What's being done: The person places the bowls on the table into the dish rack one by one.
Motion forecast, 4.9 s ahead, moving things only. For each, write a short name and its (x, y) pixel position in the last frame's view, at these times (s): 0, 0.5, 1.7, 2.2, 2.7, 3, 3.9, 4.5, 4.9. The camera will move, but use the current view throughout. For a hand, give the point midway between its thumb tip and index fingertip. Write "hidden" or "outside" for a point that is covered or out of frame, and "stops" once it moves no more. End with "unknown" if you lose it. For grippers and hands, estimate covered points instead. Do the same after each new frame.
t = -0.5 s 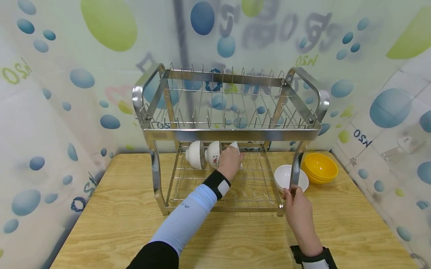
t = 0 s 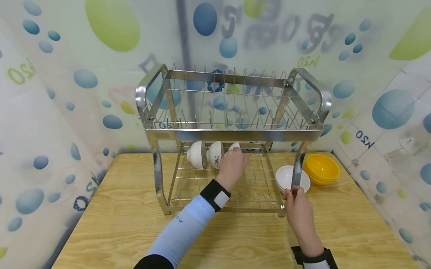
left hand: (238, 154) (240, 164) (213, 176) (202, 175) (193, 175) (190, 175) stops
right hand: (285, 191) (287, 187) (305, 184) (314, 186) (314, 187) (313, 187) (303, 195) (309, 191) (311, 188)

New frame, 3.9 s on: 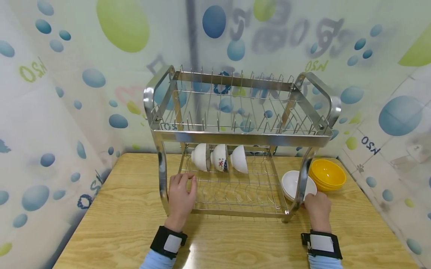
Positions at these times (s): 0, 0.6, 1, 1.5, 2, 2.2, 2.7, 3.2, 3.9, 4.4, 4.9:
plain white bowl: (298, 185) (299, 186) (300, 187) (303, 188) (309, 187) (313, 187) (324, 191) (331, 200) (319, 207) (296, 207) (275, 203)
left hand: (191, 177) (192, 178) (193, 178) (192, 177) (192, 175) (191, 174) (192, 171) (199, 173) (210, 173) (214, 173) (221, 177)
right hand: (308, 200) (314, 197) (316, 193) (318, 183) (324, 182) (328, 183) (340, 187) (348, 193) (333, 194) (305, 193) (284, 189)

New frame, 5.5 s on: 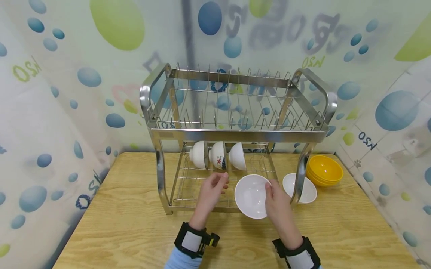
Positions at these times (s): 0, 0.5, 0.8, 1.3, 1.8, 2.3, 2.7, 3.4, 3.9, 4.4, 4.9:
plain white bowl: (254, 196) (240, 193) (237, 191) (235, 191) (235, 192) (231, 186) (230, 184) (229, 184) (228, 184) (227, 182) (240, 168)
left hand: (224, 175) (224, 176) (222, 176) (222, 177) (224, 181) (217, 177) (215, 176) (214, 175) (213, 175) (214, 174) (230, 159)
right hand: (263, 183) (249, 178) (245, 176) (242, 177) (243, 178) (251, 183) (263, 189) (288, 199) stops

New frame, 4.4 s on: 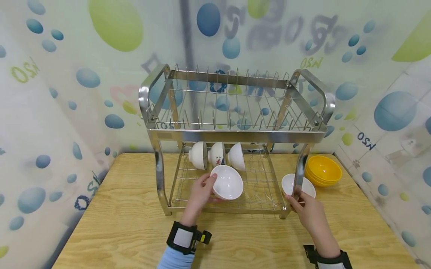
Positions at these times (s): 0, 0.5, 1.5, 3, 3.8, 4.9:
plain white bowl: (226, 182) (239, 168) (253, 154) (259, 150) (258, 153) (257, 154)
left hand: (213, 174) (229, 160) (257, 141) (259, 148) (258, 154) (258, 157)

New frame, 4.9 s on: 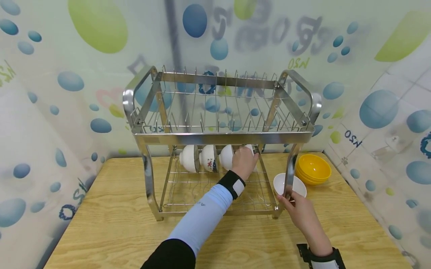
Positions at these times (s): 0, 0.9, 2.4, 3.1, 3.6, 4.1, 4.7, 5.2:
left hand: (249, 158) (249, 161) (219, 176) (200, 175) (191, 176) (180, 177) stops
right hand: (277, 200) (278, 189) (292, 185) (299, 189) (305, 191) (307, 192) (302, 192) (303, 197)

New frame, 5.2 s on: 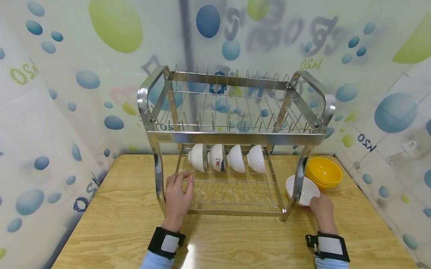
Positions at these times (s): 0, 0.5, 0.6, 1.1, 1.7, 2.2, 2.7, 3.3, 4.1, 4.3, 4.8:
plain white bowl: (302, 191) (303, 191) (303, 191) (308, 189) (315, 191) (324, 195) (321, 197) (300, 197) (267, 197) (262, 193) (250, 190)
left hand: (188, 176) (188, 176) (187, 176) (188, 175) (193, 172) (201, 171) (207, 170) (211, 169) (219, 172) (221, 174) (224, 174)
right hand: (313, 201) (314, 198) (315, 197) (321, 195) (329, 192) (341, 195) (338, 193) (313, 191) (278, 188) (273, 185) (261, 181)

